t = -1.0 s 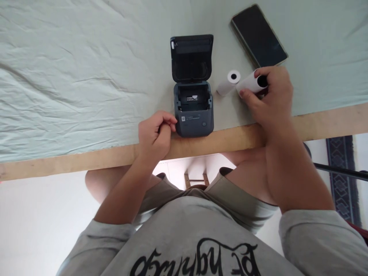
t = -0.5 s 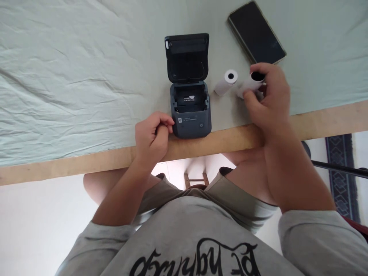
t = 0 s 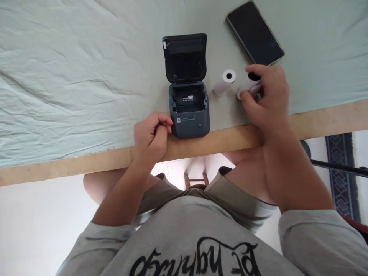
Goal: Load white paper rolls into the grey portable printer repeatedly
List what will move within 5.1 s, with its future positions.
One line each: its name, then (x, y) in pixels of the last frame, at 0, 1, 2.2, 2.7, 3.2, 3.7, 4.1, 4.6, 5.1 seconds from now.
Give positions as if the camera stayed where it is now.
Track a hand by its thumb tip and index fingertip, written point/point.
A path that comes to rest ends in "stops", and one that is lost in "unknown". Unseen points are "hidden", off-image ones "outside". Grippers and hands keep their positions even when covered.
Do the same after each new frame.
grey portable printer: (189, 100) (189, 100) (189, 100) (188, 105) (189, 102) (189, 103) (190, 108) stops
white paper roll with wide core: (249, 84) (194, 91) (191, 97) (188, 107) stops
left hand: (161, 128)/(173, 127) (163, 130)/(173, 131) (176, 129)/(175, 124) (178, 125)/(173, 125) (180, 125)/(168, 128) (180, 126)/(168, 128) (181, 127)/(170, 129) (186, 129)/(182, 105) (184, 128)/(182, 107)
right hand: (242, 94)/(244, 68) (194, 97)/(185, 85) (194, 98)/(193, 98) (194, 122)/(195, 127) (204, 92)/(204, 78) (202, 75)/(199, 37) (205, 92)/(217, 110) (196, 102)/(216, 112) (192, 105)/(218, 113)

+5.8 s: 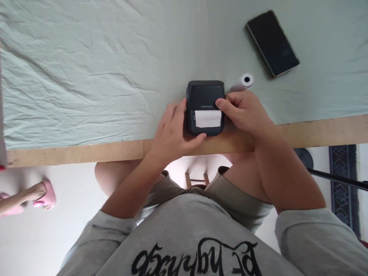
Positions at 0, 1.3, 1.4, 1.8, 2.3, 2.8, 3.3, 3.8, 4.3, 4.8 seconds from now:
grey portable printer: (206, 107) (206, 104) (206, 102) stops
white paper roll with wide core: (206, 104) (206, 104) (206, 104) (204, 102) (240, 92) (281, 80) (267, 79) (267, 78) stops
white paper roll with narrow core: (243, 84) (243, 84) (243, 84) (243, 84) (243, 84) (243, 84) (243, 84) (243, 84) (242, 92) (241, 102)
left hand: (202, 135)/(190, 99) (203, 126)/(189, 98) (202, 126)/(188, 98) (200, 127)/(186, 98) (197, 123)/(187, 100) stops
right hand: (210, 100)/(230, 116) (218, 91)/(239, 94) (223, 80)/(241, 86) (213, 100)/(204, 93) unknown

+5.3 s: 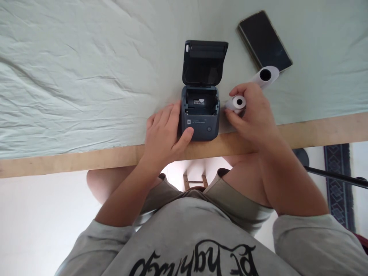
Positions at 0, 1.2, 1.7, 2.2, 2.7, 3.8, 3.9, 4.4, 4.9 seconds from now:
white paper roll with narrow core: (235, 104) (213, 88) (203, 93) (201, 98) (201, 101) (202, 108) stops
right hand: (229, 112)/(227, 99) (209, 95)/(203, 84) (200, 99)/(202, 99) (203, 98)/(198, 99) (203, 104)/(200, 107) (217, 123)/(208, 122) (219, 119)/(210, 116) (213, 109)/(229, 62) (225, 94)/(235, 50)

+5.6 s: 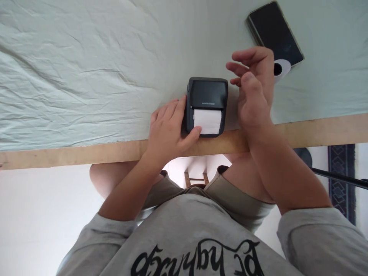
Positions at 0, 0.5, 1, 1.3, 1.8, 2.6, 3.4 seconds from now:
left hand: (200, 127)/(187, 98) (200, 125)/(189, 98) (203, 132)/(199, 100) (203, 133)/(198, 101) (205, 133)/(197, 102) (211, 140)/(184, 98) (211, 141)/(186, 98)
right hand: (243, 80)/(239, 57) (223, 91)/(224, 69) (211, 104)/(209, 84) (210, 104)/(209, 83) (206, 106)/(206, 83) (215, 98)/(209, 81) (222, 103)/(215, 79)

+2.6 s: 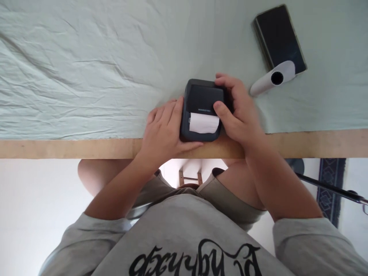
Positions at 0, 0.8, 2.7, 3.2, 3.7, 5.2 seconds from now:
grey portable printer: (202, 110) (203, 110) (203, 103) stops
white paper roll with narrow core: hidden hidden (205, 104) (306, 80) (252, 108) (237, 102)
left hand: (207, 144)/(183, 99) (206, 145)/(184, 99) (198, 133)/(183, 100) stops
right hand: (213, 103)/(208, 85) (220, 108)/(215, 83) (210, 107)/(208, 97) (293, 85)/(295, 70) (239, 109)/(245, 104) (257, 91)/(271, 73)

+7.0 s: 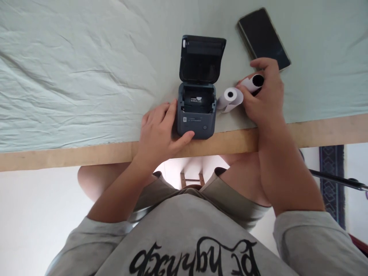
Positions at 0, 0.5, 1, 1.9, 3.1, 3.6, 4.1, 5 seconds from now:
grey portable printer: (197, 100) (197, 100) (197, 100) (197, 100) (197, 101) (198, 108) stops
white paper roll with wide core: (251, 84) (255, 80) (234, 87) (194, 100) (199, 107) hidden hidden hidden
left hand: (192, 132)/(178, 101) (192, 132)/(178, 101) (192, 131)/(176, 101) (193, 132)/(176, 101) (188, 128)/(179, 107) (188, 129)/(180, 108) (192, 132)/(179, 98) (193, 139)/(191, 109)
right hand: (237, 91)/(247, 68) (242, 95)/(262, 61) unknown

